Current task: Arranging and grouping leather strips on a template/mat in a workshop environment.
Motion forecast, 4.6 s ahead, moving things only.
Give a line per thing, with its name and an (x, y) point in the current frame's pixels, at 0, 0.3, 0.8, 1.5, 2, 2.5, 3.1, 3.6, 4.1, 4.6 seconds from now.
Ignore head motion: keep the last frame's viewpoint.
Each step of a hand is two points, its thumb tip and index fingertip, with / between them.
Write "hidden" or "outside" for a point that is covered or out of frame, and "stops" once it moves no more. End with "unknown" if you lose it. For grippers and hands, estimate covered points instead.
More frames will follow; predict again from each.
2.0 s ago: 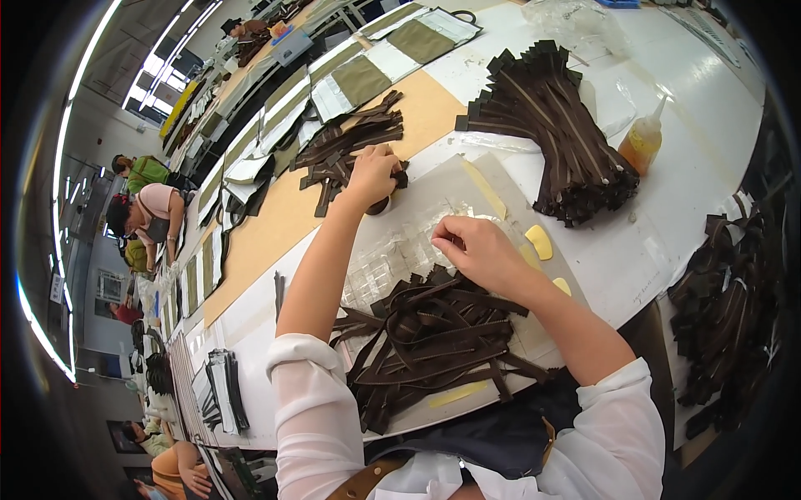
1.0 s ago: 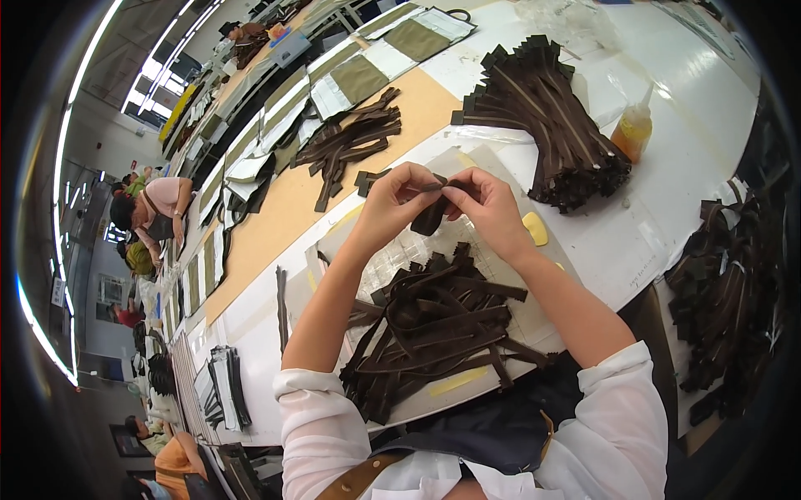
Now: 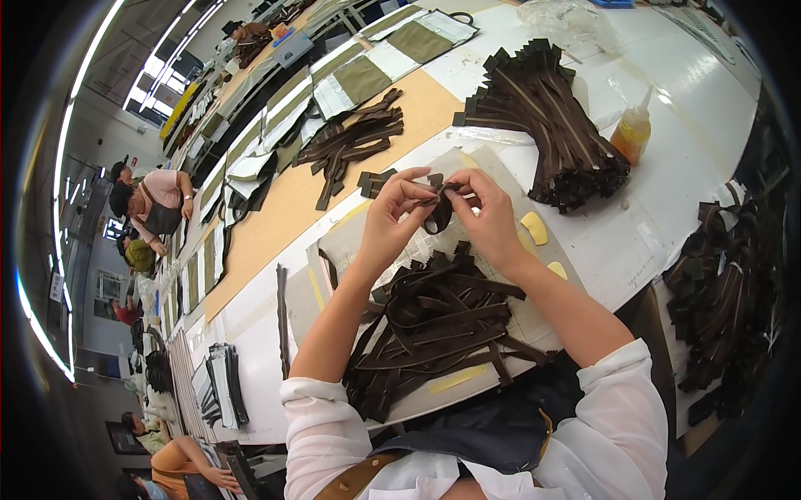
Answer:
small bunch of brown zippers: (438, 210) (432, 207) (355, 206) (319, 345) hidden hidden hidden hidden hidden hidden
loose pile of brown zippers: (350, 141) (350, 141) (350, 141) (350, 141) (349, 139) (354, 185) (358, 199) stops
small bunch of brown zippers: hidden hidden hidden hidden hidden hidden hidden hidden (385, 208) (415, 212)
left hand: (431, 204)/(431, 194) (420, 199)/(416, 193) (225, 223)/(224, 216) (268, 288)/(270, 264) (345, 171)/(331, 163) (331, 236)/(332, 222) (375, 209)/(369, 192) (382, 201)/(373, 190) (399, 195)/(384, 193) (428, 212)/(425, 201)
right hand: (452, 193)/(452, 184) (450, 197)/(450, 192) (485, 165)/(485, 167) (434, 242)/(433, 238) (432, 229)/(435, 233) (434, 235)/(438, 239) (437, 218)/(442, 227) (435, 218)/(439, 226) (429, 214)/(430, 205) (436, 206)/(434, 206)

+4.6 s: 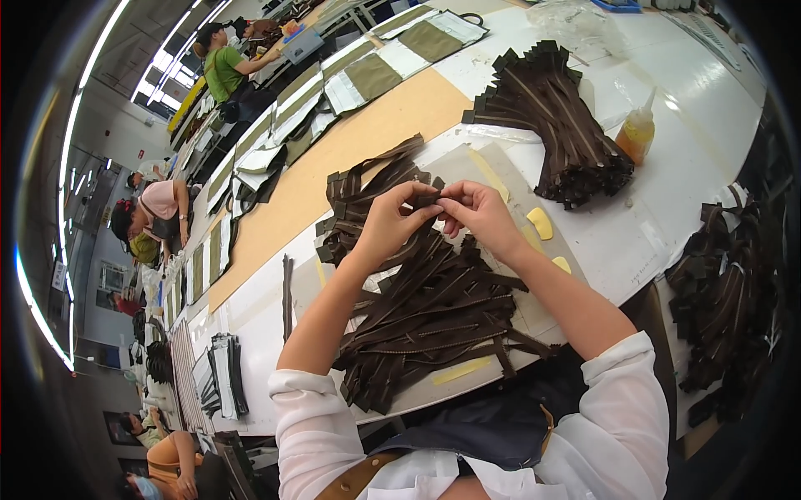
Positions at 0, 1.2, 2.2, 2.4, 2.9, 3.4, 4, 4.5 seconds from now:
small bunch of brown zippers: (422, 204) (415, 221) (337, 214) (305, 238) (369, 300) hidden hidden hidden
left hand: (435, 205)/(432, 194) (409, 205)/(408, 202) (225, 206)/(229, 200) (192, 236)/(195, 230) (326, 302)/(334, 271) (410, 218)/(407, 205) (410, 216)/(403, 204) (409, 185)/(398, 175)
right hand: (443, 198)/(441, 199) (440, 206)/(442, 207) (449, 197)/(447, 196) (446, 201)/(444, 201) (425, 255)/(427, 263) (444, 199)/(445, 216) (440, 206)/(443, 220) (439, 210)/(444, 222)

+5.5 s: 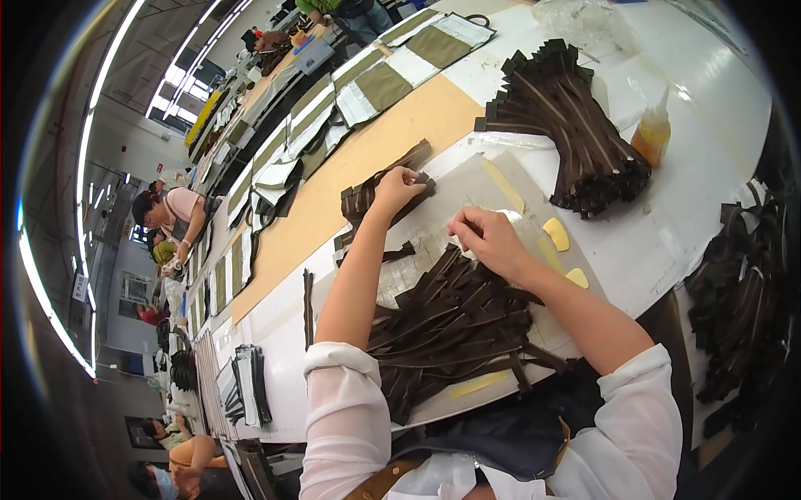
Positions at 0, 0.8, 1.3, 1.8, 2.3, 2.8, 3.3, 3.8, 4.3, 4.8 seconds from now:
loose pile of brown zippers: (373, 191) (373, 191) (373, 191) (373, 191) (397, 175) (422, 166) (451, 214) (391, 199) (328, 221) (291, 310)
small bunch of brown zippers: (407, 197) (414, 211) (330, 229) (360, 322) hidden hidden hidden hidden hidden hidden
left hand: (424, 186)/(415, 181) (380, 178)/(386, 176) (212, 236)/(215, 232) (335, 283)/(337, 256) (413, 179)/(402, 163) (428, 165)/(424, 164) (454, 212)/(452, 208) (307, 171)/(314, 167) (211, 213)/(216, 206) (154, 306)/(159, 293)
right hand: (454, 225)/(461, 234) (467, 209)/(474, 212) (467, 209)/(474, 212) (454, 264)/(460, 262) (454, 240)/(463, 246) (458, 229)/(463, 226) (463, 212)/(467, 210) (465, 209)/(467, 208) (471, 202)/(474, 203) (443, 259)/(446, 257)

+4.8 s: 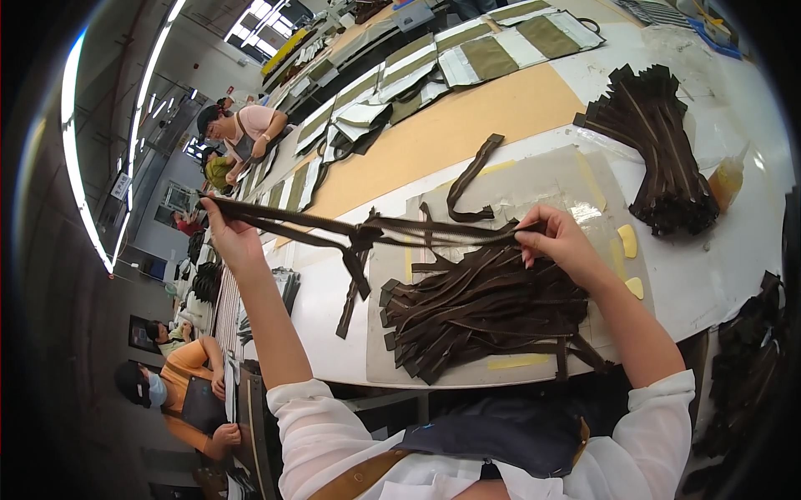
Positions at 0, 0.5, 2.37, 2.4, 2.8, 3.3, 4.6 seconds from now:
single brown zipper: (459, 185) (469, 176) (512, 210) (514, 208) (430, 193) (400, 260) (466, 236)
left hand: (205, 203)/(214, 191) (476, 194)/(470, 191) (510, 217)/(504, 214) (510, 215)/(504, 213) (317, 180)/(324, 180) (284, 186)/(294, 181) (441, 250)/(428, 241)
right hand: (523, 229)/(525, 228) (556, 186)/(549, 205) (527, 224)/(519, 225) (527, 223)/(520, 226) (554, 193)/(542, 206) (538, 222)/(532, 233) (529, 220)/(528, 216)

